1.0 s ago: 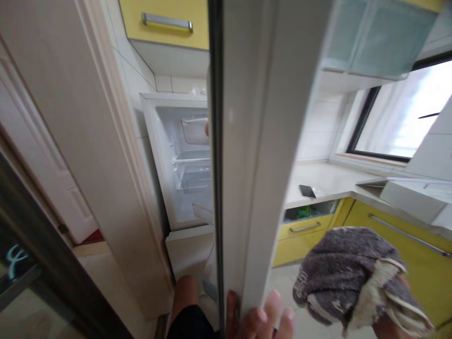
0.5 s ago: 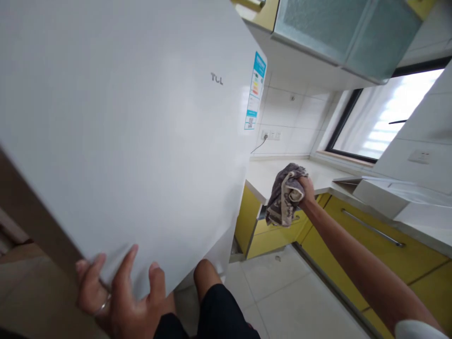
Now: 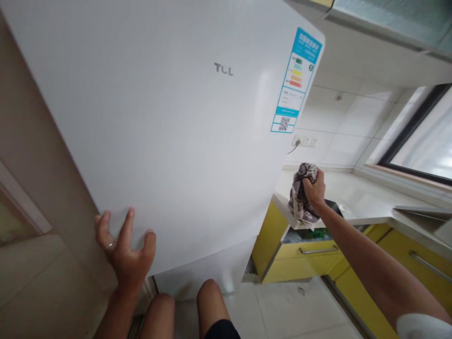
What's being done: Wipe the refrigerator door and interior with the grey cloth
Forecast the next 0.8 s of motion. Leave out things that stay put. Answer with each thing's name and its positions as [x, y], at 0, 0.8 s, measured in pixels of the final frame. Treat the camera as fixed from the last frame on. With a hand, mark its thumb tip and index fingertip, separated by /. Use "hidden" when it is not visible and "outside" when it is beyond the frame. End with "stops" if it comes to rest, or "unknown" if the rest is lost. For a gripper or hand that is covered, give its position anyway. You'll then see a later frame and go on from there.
grey patterned cloth: [303, 193] [293, 207]
white refrigerator door: [191, 141] [203, 128]
left hand: [152, 229]/[132, 211] [174, 211]/[162, 194]
right hand: [305, 180]/[313, 169] [290, 198]/[294, 199]

